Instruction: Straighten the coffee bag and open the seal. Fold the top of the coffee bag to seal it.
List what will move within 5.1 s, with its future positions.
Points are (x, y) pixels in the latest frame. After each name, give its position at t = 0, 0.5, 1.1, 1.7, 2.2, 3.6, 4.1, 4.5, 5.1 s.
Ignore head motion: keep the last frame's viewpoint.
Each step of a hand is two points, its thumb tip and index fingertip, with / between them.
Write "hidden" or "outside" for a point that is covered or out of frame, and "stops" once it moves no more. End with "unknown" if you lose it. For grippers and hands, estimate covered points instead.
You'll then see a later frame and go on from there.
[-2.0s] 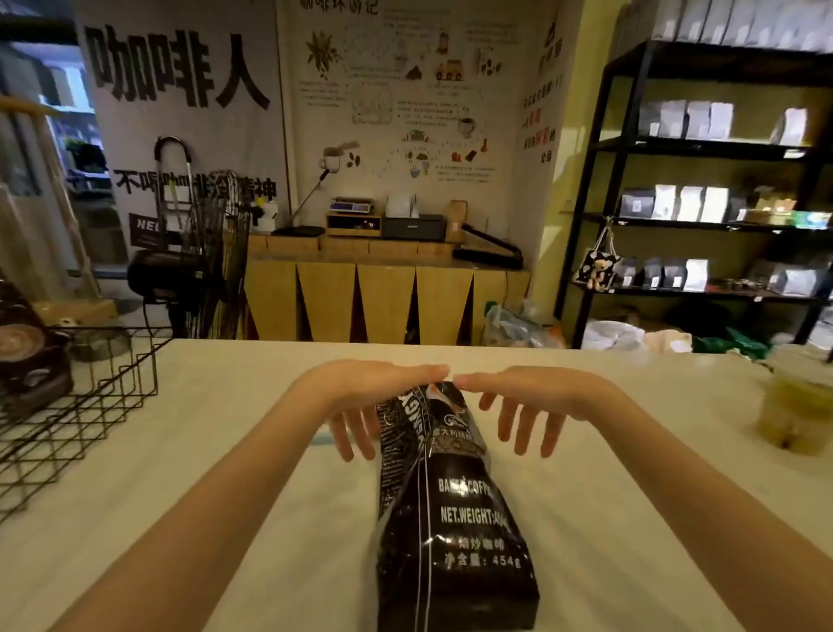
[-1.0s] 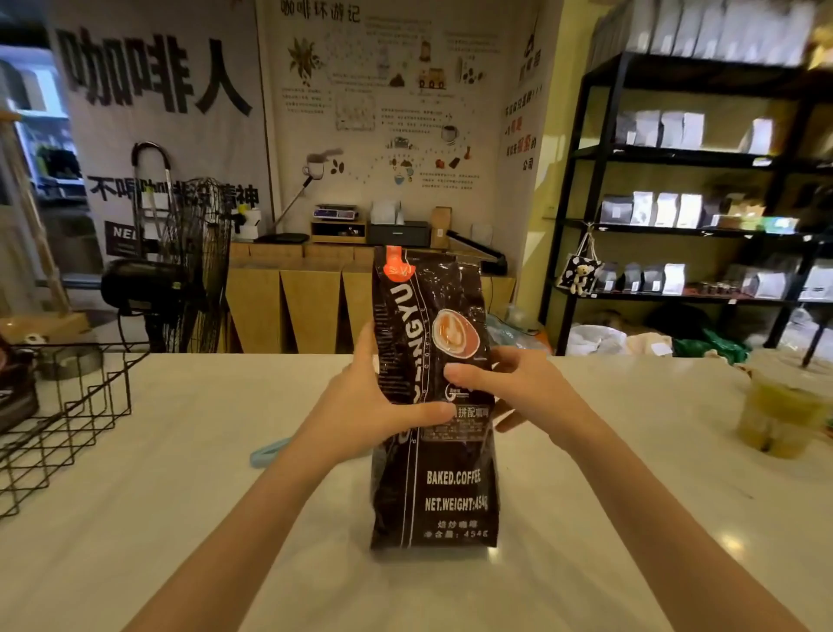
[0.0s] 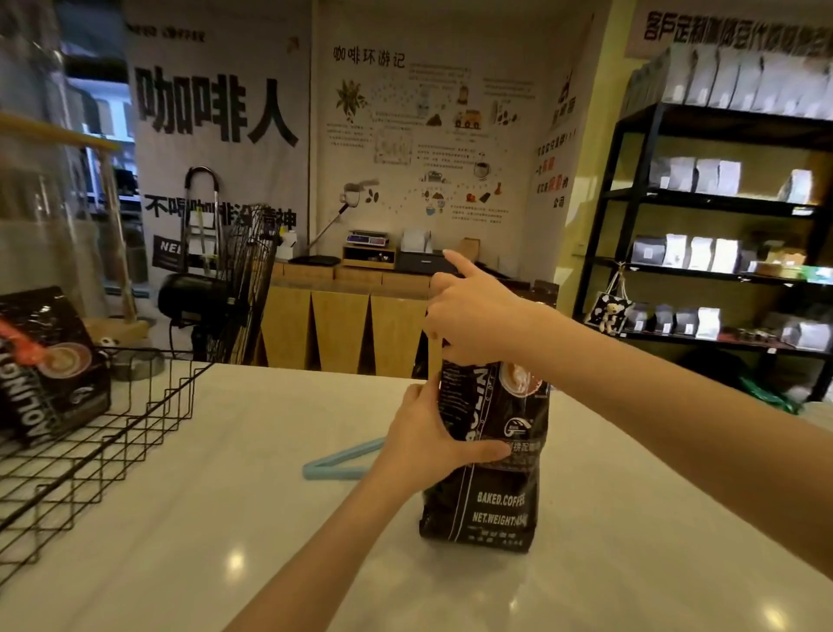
dark brown coffee bag: (488, 420) (499, 429) (515, 427) (519, 424) (519, 424) (523, 448) (525, 467) (508, 445) (480, 435)
left hand: (512, 446)/(457, 368) (455, 419)/(466, 413) (457, 425)/(477, 433) (503, 444)/(478, 402) (520, 460)/(482, 397) (512, 379)/(510, 372) (494, 380)/(501, 397) (477, 372)/(471, 354) (438, 367)/(439, 358)
right hand: (436, 338)/(429, 328) (448, 330)/(458, 334) (470, 327)/(482, 318) (473, 322)/(473, 309) (492, 330)/(491, 326) (444, 332)/(489, 326) (430, 316)/(496, 333) (453, 262)/(448, 249) (504, 431)/(505, 402)

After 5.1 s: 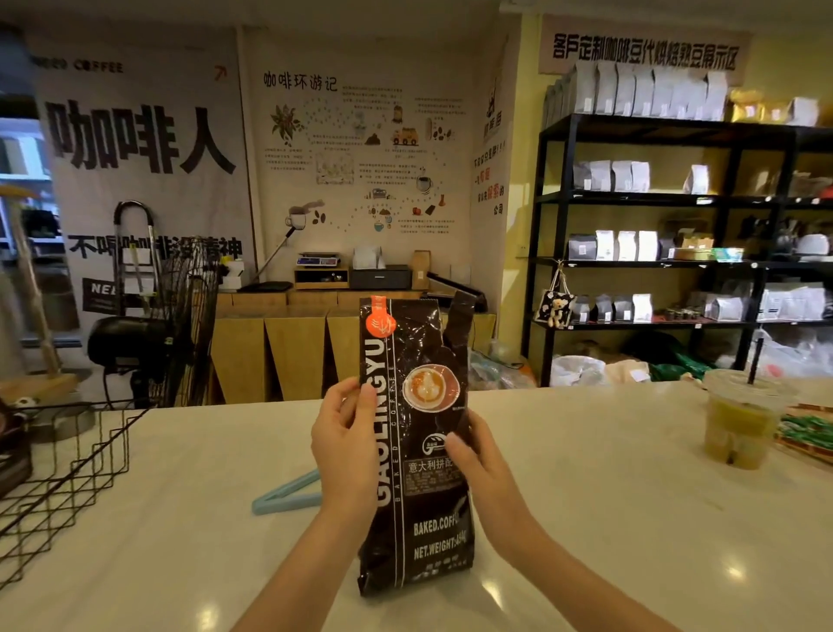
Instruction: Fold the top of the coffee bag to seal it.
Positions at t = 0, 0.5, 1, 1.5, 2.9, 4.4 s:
dark brown coffee bag: (415, 443) (386, 445) (363, 447) (347, 448) (364, 455) (362, 457)
left hand: (370, 383)/(370, 374) (450, 351)/(427, 361) (408, 313)/(384, 339) (362, 303)/(351, 334) (451, 352)/(391, 367) (393, 322)/(359, 347)
right hand: (435, 436)/(439, 408) (391, 434)/(400, 400) (391, 444)/(393, 409) (399, 496)/(408, 442) (389, 526)/(404, 445) (419, 452)/(388, 471)

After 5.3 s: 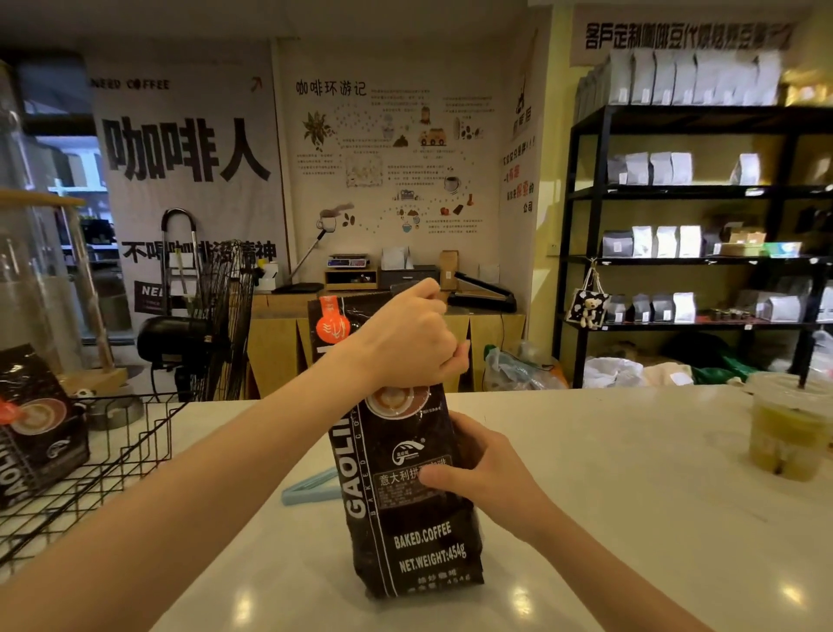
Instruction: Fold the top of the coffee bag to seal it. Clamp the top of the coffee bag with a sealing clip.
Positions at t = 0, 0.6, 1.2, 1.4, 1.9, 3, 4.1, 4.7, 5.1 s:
dark brown coffee bag: (404, 446) (422, 447) (429, 449) (423, 442) (426, 449) (426, 474) (426, 480) stops
light blue sealing clip: (314, 487) (314, 487) (314, 487) (314, 487) (314, 487) (314, 487) (314, 487) (314, 487) (326, 446)
left hand: (470, 333)/(421, 356) (377, 362)/(389, 364) (378, 362)/(383, 365) (378, 364)/(385, 364) (389, 380)/(394, 389) (410, 372)/(405, 343) (395, 366)/(408, 373) (330, 465)/(332, 459) (334, 474)/(331, 472)
right hand: (414, 473)/(418, 418) (439, 383)/(431, 365) (453, 369)/(442, 368) (452, 382)/(438, 367) (456, 381)/(444, 373) (461, 377)/(450, 347) (458, 362)/(448, 363) stops

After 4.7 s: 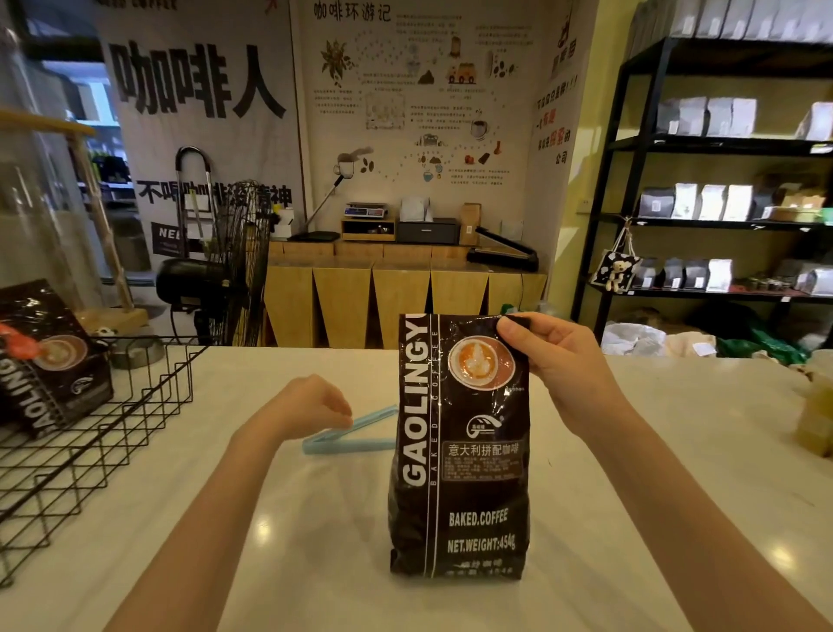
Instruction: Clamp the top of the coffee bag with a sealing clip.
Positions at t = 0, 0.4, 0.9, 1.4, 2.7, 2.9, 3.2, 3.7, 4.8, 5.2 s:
dark brown coffee bag: (462, 446) (463, 448) (462, 449) (462, 452) (465, 460) (464, 466) (464, 462) (459, 467) (462, 472) (467, 471)
light blue sealing clip: (353, 434) (368, 417) (437, 292) (479, 325) (518, 335) (527, 335) (527, 330) (523, 335) (548, 345) (557, 346)
left hand: (353, 420)/(354, 414) (357, 428)/(354, 427) (392, 318)/(402, 315) (438, 340)/(441, 316) (508, 333)/(505, 292) (516, 328)/(502, 312) (509, 327)/(501, 314) (498, 336)/(499, 318) (504, 339)/(510, 318) (516, 340)/(521, 319)
right hand: (497, 321)/(486, 322) (499, 322)/(488, 323) (501, 324)/(487, 322) (503, 323)/(490, 323) (518, 342)/(507, 329) (520, 342)/(505, 331) (521, 339)/(503, 323) (518, 338)/(506, 323) (528, 341)/(524, 315) (540, 348)/(531, 323)

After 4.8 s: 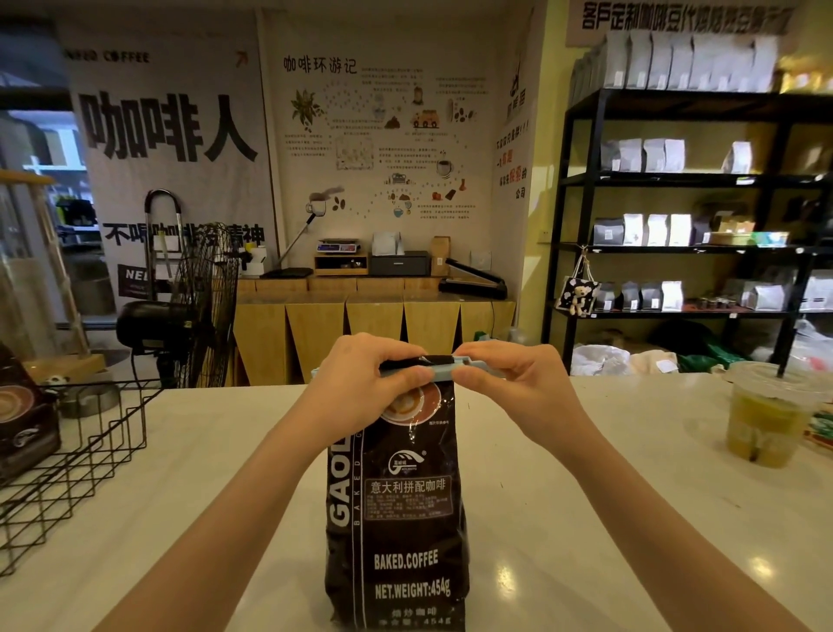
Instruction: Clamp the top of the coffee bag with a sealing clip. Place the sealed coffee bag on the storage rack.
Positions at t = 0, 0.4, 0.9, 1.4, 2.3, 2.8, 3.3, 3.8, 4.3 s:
dark brown coffee bag: (397, 495) (401, 494) (401, 493) (402, 488) (313, 421) outside outside outside outside
light blue sealing clip: (409, 371) (412, 372) (415, 373) (409, 372) (309, 308) outside outside outside outside
left hand: (433, 367)/(441, 347) (444, 367)/(450, 348) (444, 364)/(448, 345) (444, 362)/(443, 341) (290, 389)/(281, 370) outside outside outside outside
right hand: (455, 368)/(450, 344) (463, 373)/(455, 351) (459, 367)/(453, 355) (455, 371)/(449, 358) (327, 382)/(330, 344) outside outside outside outside

